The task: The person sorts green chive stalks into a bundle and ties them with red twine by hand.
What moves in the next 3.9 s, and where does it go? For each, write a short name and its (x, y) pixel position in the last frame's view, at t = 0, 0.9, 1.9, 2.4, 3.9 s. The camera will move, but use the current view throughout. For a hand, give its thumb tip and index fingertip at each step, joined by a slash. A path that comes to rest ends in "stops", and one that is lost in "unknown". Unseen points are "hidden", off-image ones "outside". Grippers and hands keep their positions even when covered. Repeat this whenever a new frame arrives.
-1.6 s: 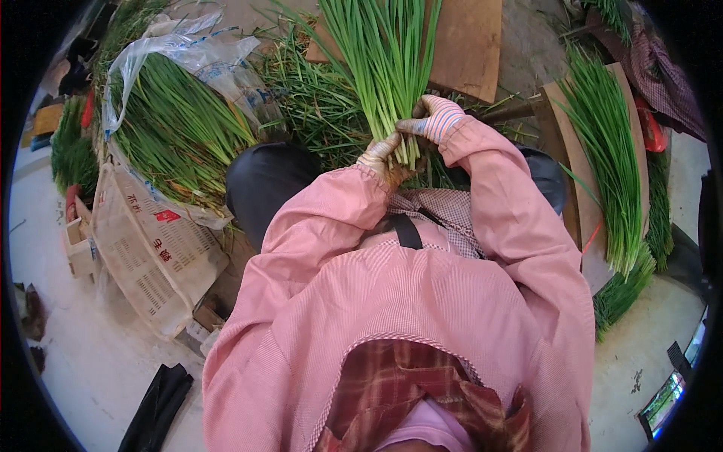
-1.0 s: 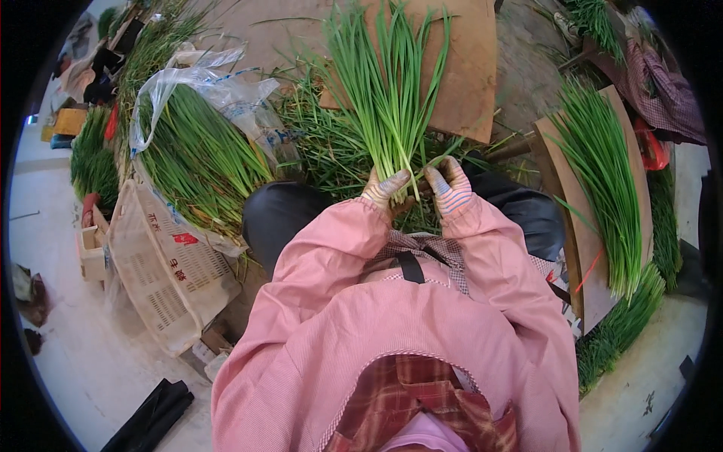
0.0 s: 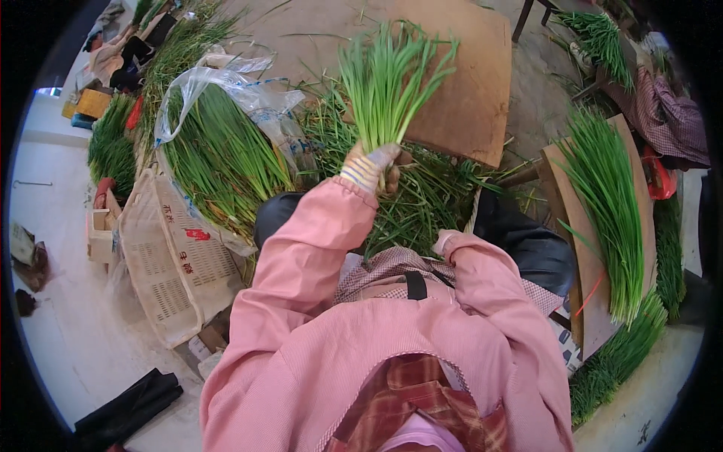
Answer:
handful of green chives: (384, 96) (449, 149) (590, 249) (590, 232) hidden
left hand: (394, 144)/(392, 141) (422, 247)/(421, 241) (626, 228)/(624, 202) (605, 244)/(606, 228) (606, 282)/(640, 268)
right hand: (434, 242)/(441, 236) (450, 196)/(435, 194) (618, 360)/(624, 317) (554, 317)/(578, 296) (636, 313)/(632, 304)

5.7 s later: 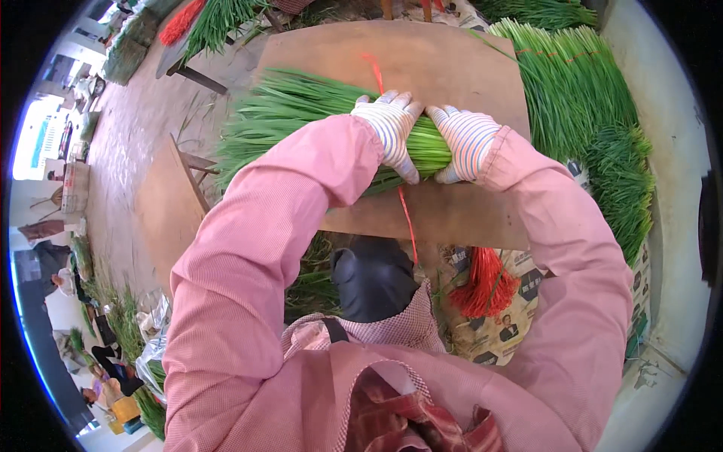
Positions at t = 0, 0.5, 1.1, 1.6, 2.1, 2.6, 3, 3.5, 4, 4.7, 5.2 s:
large bundle of green chives: (328, 119) (319, 133) (326, 138) (328, 130) (348, 122) (344, 123) (336, 127) (319, 140) (328, 132) (333, 143) (342, 136)
strand of red twine: (403, 203) (412, 204) (448, 88) (412, 211) (407, 196) (433, 120) (452, 135) (426, 115) (412, 162) (428, 173) (446, 165)
left hand: (411, 173)/(418, 106) (416, 173)/(417, 113) (429, 166)/(433, 113) (431, 168)/(431, 128) (422, 166)/(427, 112) (422, 169)/(422, 116) (420, 169)/(423, 115) (426, 180)/(434, 116) (421, 172)/(426, 118) (420, 167)/(437, 111) (400, 188)/(426, 124)
right hand: (446, 171)/(438, 115) (367, 75)/(396, 64) (470, 59)/(475, 60) (445, 188)/(438, 161) (417, 228)/(412, 215) (461, 185)/(458, 173) (461, 152)/(457, 101) (431, 120)/(438, 109) (422, 201)/(422, 192) (414, 223)/(411, 218) (495, 74)/(496, 84)

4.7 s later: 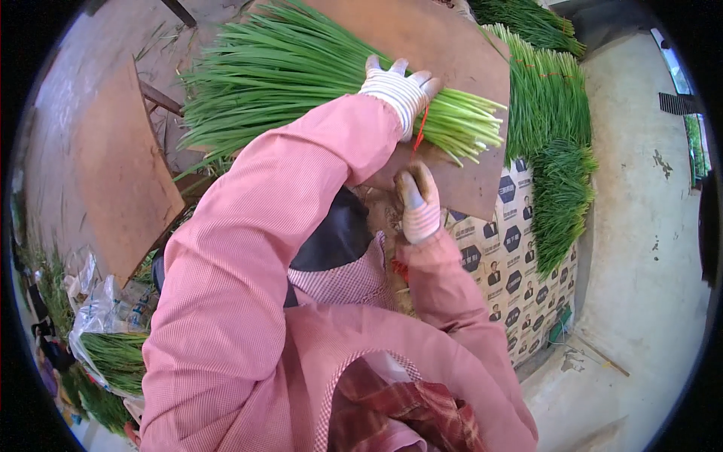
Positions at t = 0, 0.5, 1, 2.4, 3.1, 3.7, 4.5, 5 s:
large bundle of green chives: (333, 81) (358, 76) (376, 84) (526, 86) (309, 80) (327, 96) (327, 97) (341, 98)
strand of red twine: (421, 130) (449, 122) (427, 135) (435, 130) (426, 101) (418, 79) (414, 138) (444, 135)
left hand: (406, 126)/(435, 80) (390, 139)/(426, 88) (399, 126)/(424, 82) (507, 74)/(503, 0) (299, 96)/(316, 97) (426, 177)/(453, 105) (356, 127)/(394, 71) (231, 66)/(248, 2)
right hand: (404, 173)/(399, 169) (514, 67)/(509, 75) (417, 126)/(422, 95) (459, 88)/(489, 16) (344, 101)/(339, 50) (416, 155)/(417, 149) (396, 143)/(387, 151) (428, 140)/(420, 132)

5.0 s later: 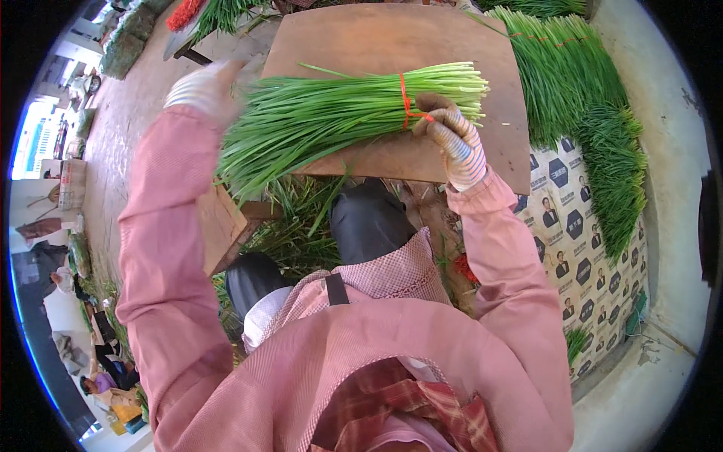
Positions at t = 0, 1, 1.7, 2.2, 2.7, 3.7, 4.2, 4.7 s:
large bundle of green chives: (345, 113) (352, 104) (381, 100) (209, 312) (211, 285) (217, 279) (182, 194) (557, 274)
strand of red twine: (408, 113) (411, 118) (408, 152) (165, 262) (104, 229) (141, 280) (80, 211) (608, 267)
left hand: (254, 109)/(251, 56) (394, 123)/(410, 67) (393, 136)/(389, 53) (200, 235)/(179, 158) (102, 241)/(108, 200) (140, 254)/(145, 237) (84, 203)/(95, 144) (582, 228)/(579, 198)
right hand: (431, 129)/(422, 124) (382, 192)/(389, 196) (435, 94)/(523, 49) outside (299, 257)/(268, 211) (258, 296)/(259, 279) (433, 276)/(421, 144) (524, 323)/(557, 256)

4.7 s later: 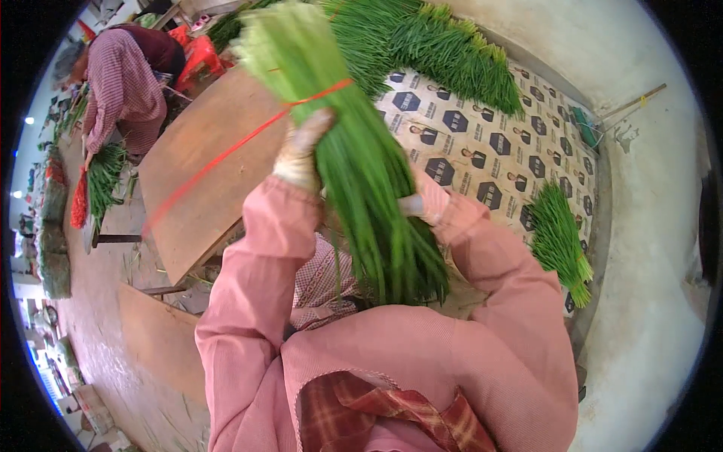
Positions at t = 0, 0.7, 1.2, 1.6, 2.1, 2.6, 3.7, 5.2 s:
large bundle of green chives: (352, 153) (487, 166) hidden hidden hidden hidden hidden hidden
strand of red twine: (290, 106) (476, 97) hidden hidden hidden hidden hidden hidden
left hand: (322, 110)/(336, 97) (310, 171)/(313, 131) (315, 162)/(324, 128) (317, 155)/(324, 120) (311, 153)/(322, 118) (310, 157)/(313, 119) (267, 359)/(254, 356) (287, 449)/(292, 443)
right hand: (382, 209)/(371, 145) (495, 151)/(514, 134) (429, 211)/(435, 209) (445, 257)/(451, 256) (427, 218)/(432, 214) (464, 318)/(468, 315) (230, 195)/(219, 168) (260, 425)/(251, 410)

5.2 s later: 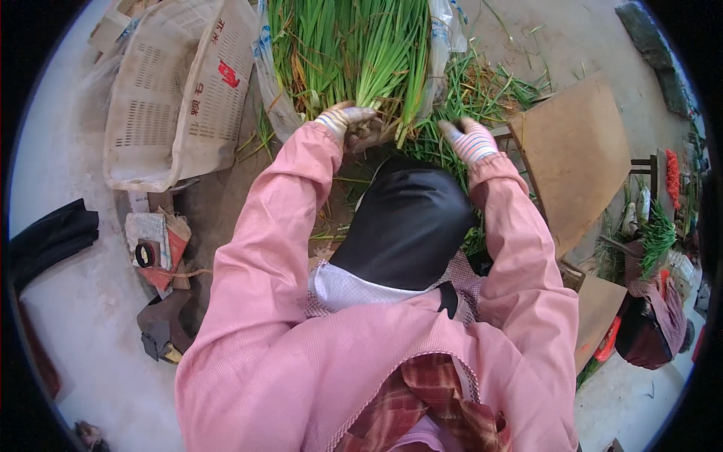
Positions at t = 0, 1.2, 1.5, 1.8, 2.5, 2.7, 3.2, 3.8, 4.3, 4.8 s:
small handful of green chives: (378, 68) (466, 100) (433, 129) (411, 124) (429, 137) (416, 133) (393, 75) (399, 112) (286, 91) (299, 78)
left hand: (376, 109)/(366, 104) (439, 157)/(439, 154) (428, 162)/(422, 157) (451, 188)/(458, 166) (460, 176)/(461, 151) (443, 154)/(446, 142) (420, 93)/(420, 83) (412, 167)/(423, 166) (346, 95)/(345, 93) (340, 92)/(343, 88)
right hand: (438, 123)/(452, 121) (499, 147)/(470, 164) (435, 196)/(433, 186) (437, 222)/(440, 207) (474, 185)/(475, 170) (493, 187)/(489, 174) (463, 187)/(488, 168) (421, 174)/(409, 188) (399, 131)/(428, 121) (369, 123)/(416, 111)

